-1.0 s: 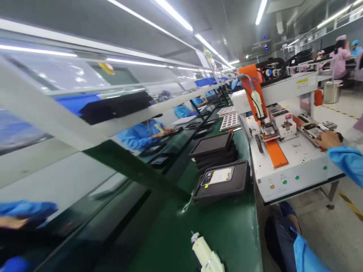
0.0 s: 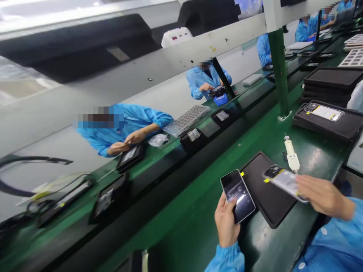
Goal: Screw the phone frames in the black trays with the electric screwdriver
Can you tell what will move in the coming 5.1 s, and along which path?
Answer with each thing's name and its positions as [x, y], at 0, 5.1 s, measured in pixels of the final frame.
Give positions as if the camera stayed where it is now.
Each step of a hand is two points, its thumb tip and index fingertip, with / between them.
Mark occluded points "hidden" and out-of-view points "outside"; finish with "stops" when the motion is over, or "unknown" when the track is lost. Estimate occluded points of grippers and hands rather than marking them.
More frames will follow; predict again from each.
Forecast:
left hand: [238, 196]/[230, 187] [256, 203]/[252, 191]

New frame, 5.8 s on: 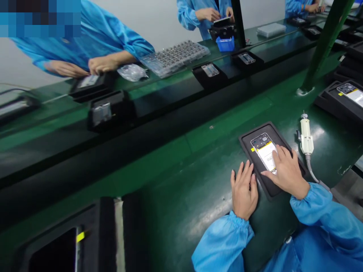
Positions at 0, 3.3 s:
black foam tray: [344, 102] [348, 145]
phone frame with yellow tab: [352, 94] [355, 135]
left hand: [253, 177]/[255, 164] [337, 148]/[327, 146]
right hand: [264, 169]/[272, 151] [326, 157]/[325, 154]

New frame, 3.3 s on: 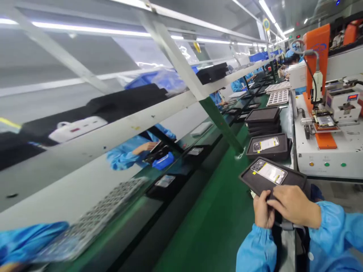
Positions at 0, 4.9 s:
phone frame with yellow tab: [269, 172] [321, 123]
right hand: [270, 199]/[272, 196] [308, 111]/[313, 104]

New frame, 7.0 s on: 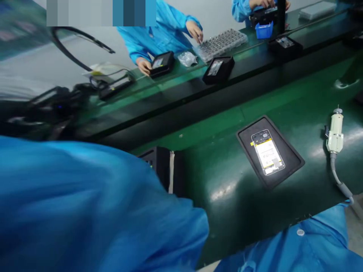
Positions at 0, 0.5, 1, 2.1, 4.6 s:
phone frame with yellow tab: [268, 152] [268, 152] [265, 152] [250, 151] hidden

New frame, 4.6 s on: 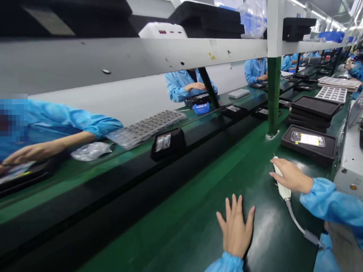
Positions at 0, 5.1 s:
white electric screwdriver: [282, 180] [315, 165]
right hand: [273, 172]/[270, 161] outside

